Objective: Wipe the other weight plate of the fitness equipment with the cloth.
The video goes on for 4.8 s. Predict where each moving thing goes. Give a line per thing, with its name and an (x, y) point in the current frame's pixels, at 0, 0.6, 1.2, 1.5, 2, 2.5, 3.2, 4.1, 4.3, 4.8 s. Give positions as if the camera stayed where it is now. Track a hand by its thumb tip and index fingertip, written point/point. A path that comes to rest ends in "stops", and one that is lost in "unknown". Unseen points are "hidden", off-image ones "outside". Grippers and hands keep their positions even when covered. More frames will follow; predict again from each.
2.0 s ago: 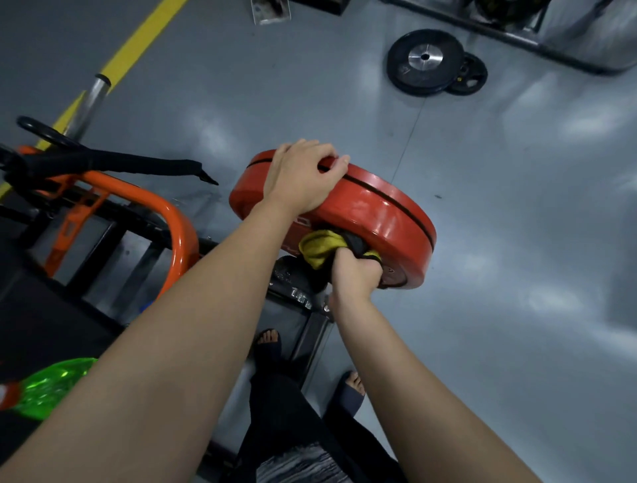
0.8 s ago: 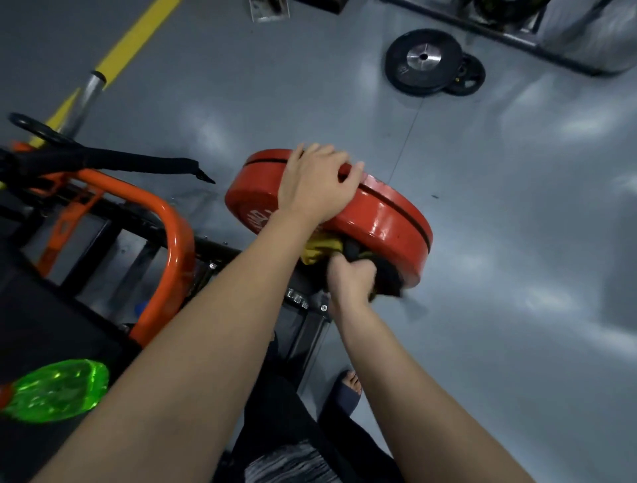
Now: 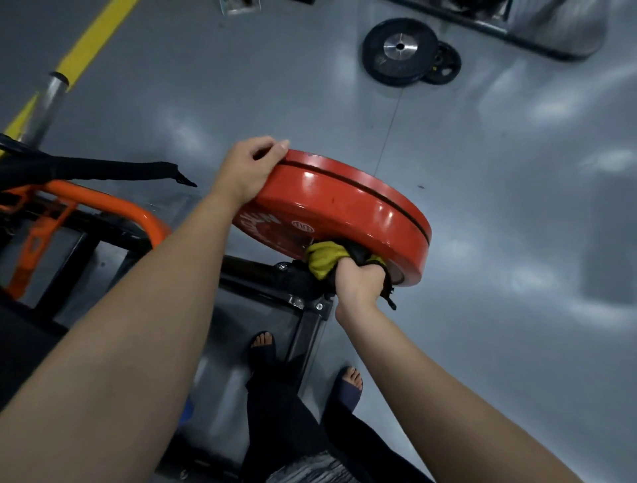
yellow and black cloth: (334, 259) (327, 255) (349, 267) (331, 262) (344, 256) (347, 268) (330, 244) (365, 274) (376, 275) (353, 278)
left hand: (283, 143)/(277, 166) (377, 182)/(369, 182) (359, 169)/(355, 174) (312, 156)/(313, 162) (331, 148)/(327, 135) (328, 166)/(327, 158) (310, 136)/(312, 126) (256, 156)/(270, 156) (248, 146)/(254, 162) (347, 160)/(341, 160)
right hand: (342, 267)/(344, 269) (336, 249)/(342, 244) (361, 269)/(373, 263) (345, 270)/(350, 258) (350, 254)/(357, 249) (357, 279)/(358, 272) (329, 252)/(330, 246) (377, 278)/(386, 272) (389, 272)/(394, 269) (364, 278)/(371, 272)

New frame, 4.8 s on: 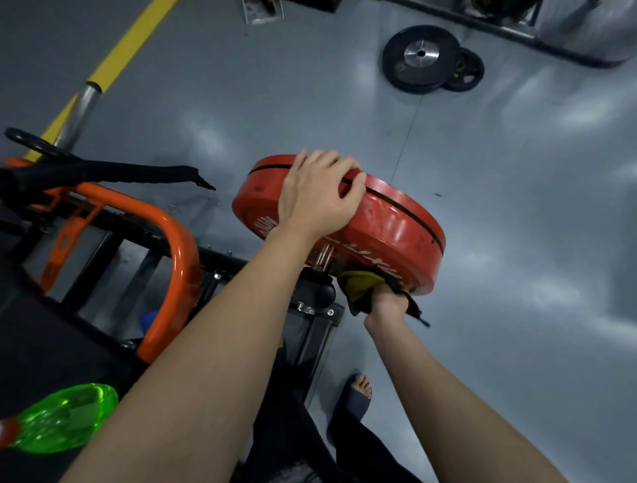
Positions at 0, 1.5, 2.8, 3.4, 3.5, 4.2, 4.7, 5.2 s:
yellow and black cloth: (363, 287) (374, 168) (331, 212) (340, 180) (336, 176) (358, 130) (361, 167) (316, 157)
red weight plate pair: (340, 227) (354, 235) (393, 236) (393, 236) (393, 236) (371, 218) (368, 224) (358, 231)
left hand: (360, 171)/(353, 171) (340, 144)/(338, 165) (361, 271)/(326, 252) (351, 218)/(323, 206) (345, 217)/(331, 207) (355, 166)/(312, 186) (335, 152)/(290, 159) (293, 151)/(258, 165)
right hand: (374, 287)/(382, 281) (379, 151)/(392, 136) (337, 220)/(325, 200) (353, 169)/(328, 137) (350, 165)/(322, 137) (363, 122)/(341, 106) (351, 152)/(341, 150) (306, 151)/(296, 160)

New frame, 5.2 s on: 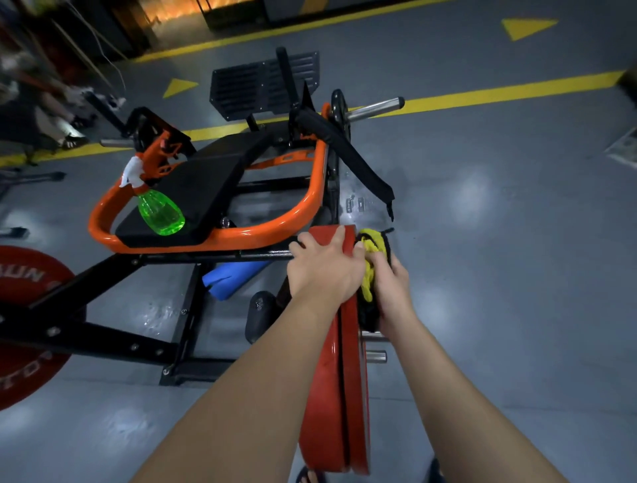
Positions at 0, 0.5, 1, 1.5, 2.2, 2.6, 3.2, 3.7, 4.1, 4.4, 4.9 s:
yellow and black cloth: (370, 267) (368, 267) (370, 264) (372, 269) (127, 269) (78, 250) (123, 236) (271, 220) (361, 243) (343, 248) (349, 244)
green spray bottle: (157, 208) (157, 208) (157, 208) (157, 208) (157, 208) (157, 208) (187, 215) (362, 233) (465, 333) (493, 383) (484, 389)
left hand: (357, 242)/(337, 224) (356, 234)/(344, 222) (356, 237)/(346, 222) (355, 220)/(341, 216) (105, 239)/(133, 241) (55, 227)/(80, 222) (103, 206)/(126, 201) (259, 169)/(267, 170) (351, 214)/(324, 202) (336, 225)/(301, 208) (340, 221)/(306, 204)
right hand: (366, 254)/(358, 250) (370, 259)/(357, 254) (369, 258)/(357, 256) (376, 239)/(377, 238) (155, 202)/(182, 193) (115, 195)/(161, 169) (153, 165)/(157, 180) (342, 161)/(324, 170) (432, 277)/(418, 276) (437, 332)/(435, 338) (431, 314)/(437, 347)

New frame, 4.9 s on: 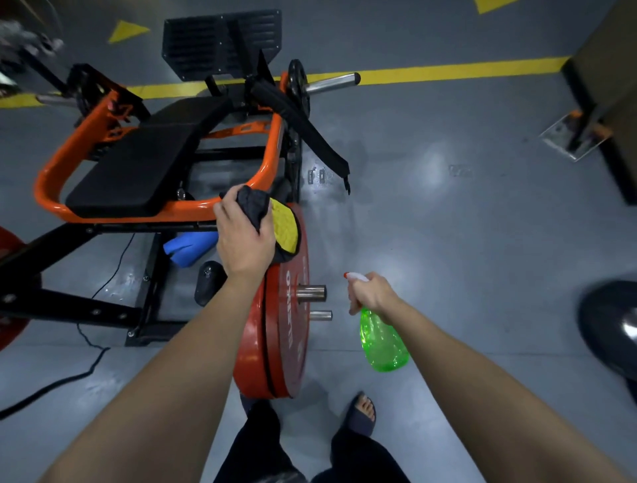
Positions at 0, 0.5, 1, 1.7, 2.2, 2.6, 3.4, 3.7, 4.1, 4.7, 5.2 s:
yellow and black cloth: (276, 223) (227, 208) (48, 211) (49, 216) (54, 209) (58, 199) (257, 200) (304, 253) (299, 250) (297, 241) (296, 245)
green spray bottle: (381, 334) (299, 184) (117, 173) (104, 182) (108, 177) (113, 167) (115, 173) stops
left hand: (268, 205)/(239, 189) (203, 185)/(198, 181) (23, 190)/(21, 193) (40, 201)/(45, 198) (43, 193)/(48, 188) (44, 180)/(53, 178) (227, 161)/(235, 165) (281, 242)/(264, 216) (285, 228)/(277, 206) (290, 246)/(266, 216) (281, 241)/(270, 215)
right hand: (348, 279)/(349, 304) (281, 145)/(275, 152) (96, 144)/(87, 135) (70, 150)/(94, 144) (87, 161)/(105, 162) (90, 178)/(134, 162) (257, 166)/(262, 171) (307, 224)/(311, 223) (292, 214)/(289, 226) (289, 213)/(286, 220) (290, 216)/(286, 221)

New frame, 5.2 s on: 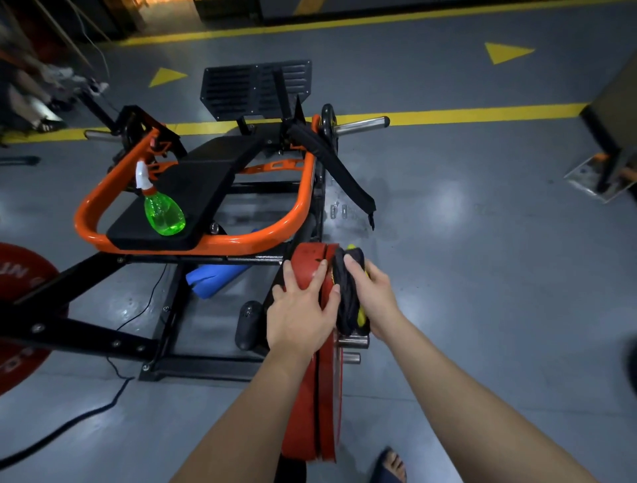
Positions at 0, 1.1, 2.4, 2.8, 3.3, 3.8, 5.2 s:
yellow and black cloth: (349, 291) (350, 293) (349, 314) (349, 353) (350, 296) (347, 295) (344, 311)
left hand: (336, 286)/(323, 258) (330, 276)/(327, 253) (336, 281)/(320, 254) (337, 248)/(316, 226) (336, 301)/(306, 267) (335, 291)/(309, 261) (337, 266)/(313, 247)
right hand: (344, 260)/(338, 264) (343, 262)/(341, 269) (346, 282)/(349, 284) (349, 326)/(341, 332) (349, 269)/(341, 270) (350, 268)/(343, 275) (348, 283)/(339, 285)

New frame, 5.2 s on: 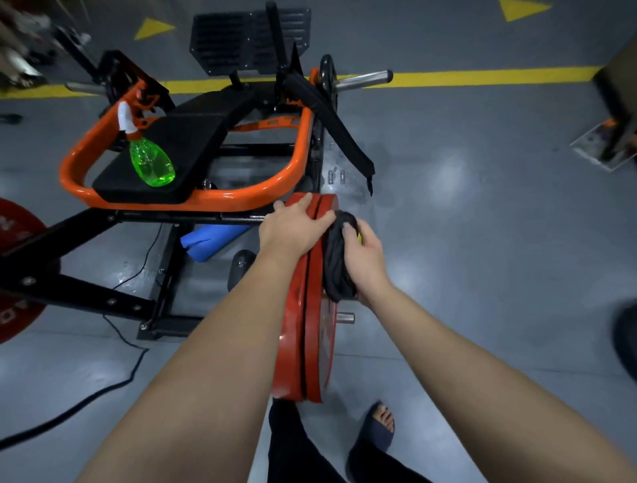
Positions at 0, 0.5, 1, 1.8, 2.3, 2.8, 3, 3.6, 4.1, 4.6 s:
yellow and black cloth: (339, 256) (342, 254) (342, 296) (342, 303) (341, 323) (341, 296) (338, 355) (342, 346) (341, 287) (344, 257)
left hand: (333, 210)/(308, 192) (333, 204)/(295, 198) (327, 253)/(285, 213) (328, 236)/(287, 204) (338, 200)/(306, 179) (329, 254)/(288, 213) (330, 243)/(295, 204) (331, 220)/(297, 195) (335, 260)/(302, 216) (328, 243)/(315, 207)
right hand: (344, 227)/(334, 230) (345, 221)/(340, 227) (342, 276)/(346, 272) (342, 285)/(341, 277) (341, 303)/(343, 292) (343, 282)/(338, 275) (339, 336)/(331, 335) (342, 331)/(339, 323) (343, 270)/(338, 270) (345, 239)/(341, 240)

